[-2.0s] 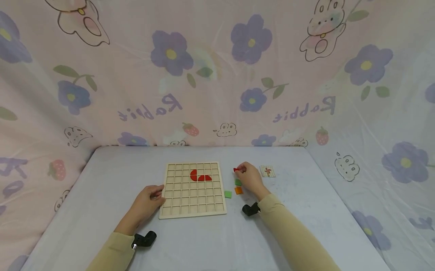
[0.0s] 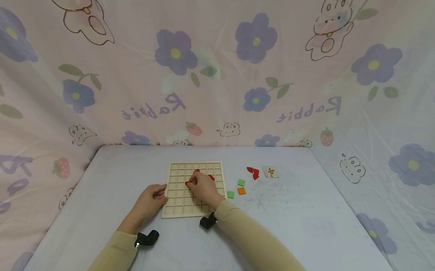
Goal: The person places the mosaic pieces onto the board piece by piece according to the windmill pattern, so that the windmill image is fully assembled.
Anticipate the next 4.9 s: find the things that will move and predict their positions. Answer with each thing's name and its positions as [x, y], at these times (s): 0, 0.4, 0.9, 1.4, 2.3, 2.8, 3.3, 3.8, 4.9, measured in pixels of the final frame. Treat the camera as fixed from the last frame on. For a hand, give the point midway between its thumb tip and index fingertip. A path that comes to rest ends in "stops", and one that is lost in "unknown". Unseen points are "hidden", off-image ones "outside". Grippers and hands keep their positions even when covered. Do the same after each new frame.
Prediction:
right hand: [190, 185] [190, 184] [189, 186] [193, 181] [234, 173] [245, 171] [252, 169] stops

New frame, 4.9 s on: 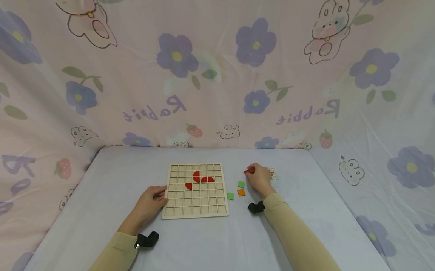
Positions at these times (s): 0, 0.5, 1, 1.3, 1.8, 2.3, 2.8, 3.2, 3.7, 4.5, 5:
red quarter-circle mosaic piece: [247, 172] [244, 168] [221, 173] [204, 180] [196, 183] stops
right hand: [250, 172] [246, 171] [223, 173] [206, 182] [197, 186] [196, 185] [195, 186] [195, 187] [194, 186] [234, 172] [256, 177]

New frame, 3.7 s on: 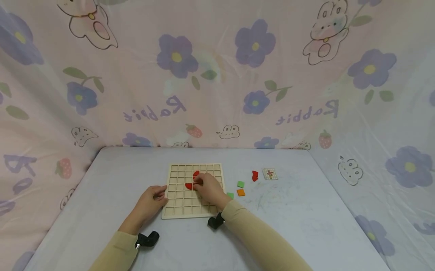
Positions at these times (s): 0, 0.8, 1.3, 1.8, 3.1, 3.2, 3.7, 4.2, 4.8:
red quarter-circle mosaic piece: [255, 178] [256, 177] [256, 176] [257, 177] [253, 177] [252, 178] [232, 178] [203, 181] [203, 185]
right hand: [194, 186] [234, 172] [255, 178] [256, 180] [254, 181] [252, 180] [235, 177] [207, 182] [206, 186]

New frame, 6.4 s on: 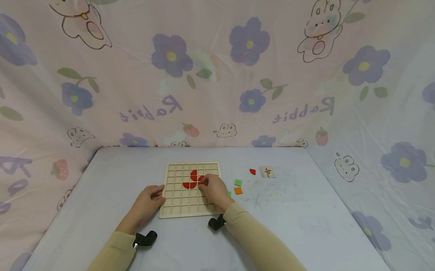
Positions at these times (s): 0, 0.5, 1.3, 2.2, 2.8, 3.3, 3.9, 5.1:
red quarter-circle mosaic piece: [253, 172] [253, 172] [254, 171] [252, 170] [251, 171] [244, 171] [219, 176] [200, 191]
right hand: [201, 187] [219, 173] [254, 169] [255, 172] [254, 172] [247, 175] [222, 178] [201, 191]

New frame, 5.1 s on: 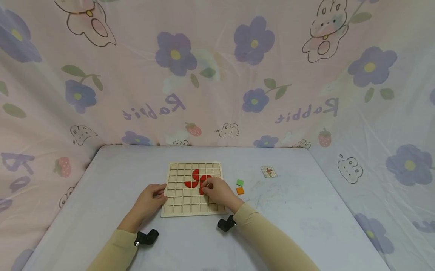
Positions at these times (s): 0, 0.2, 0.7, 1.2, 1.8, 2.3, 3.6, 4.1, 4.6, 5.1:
right hand: [203, 191] [203, 191] [203, 191] [204, 191] [215, 182] [236, 176] [244, 183] stops

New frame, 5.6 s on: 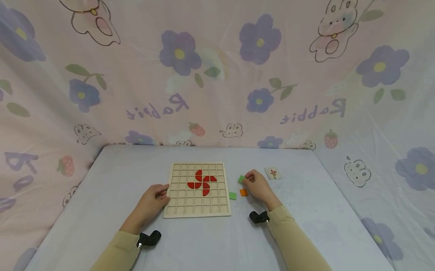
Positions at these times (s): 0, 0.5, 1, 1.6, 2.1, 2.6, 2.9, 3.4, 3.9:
green square mosaic piece: [242, 179] [229, 181] [213, 185] [199, 192] stops
right hand: [246, 180] [234, 182] [217, 187] [201, 192] [200, 194] [200, 193] [199, 193] [203, 191] [230, 185]

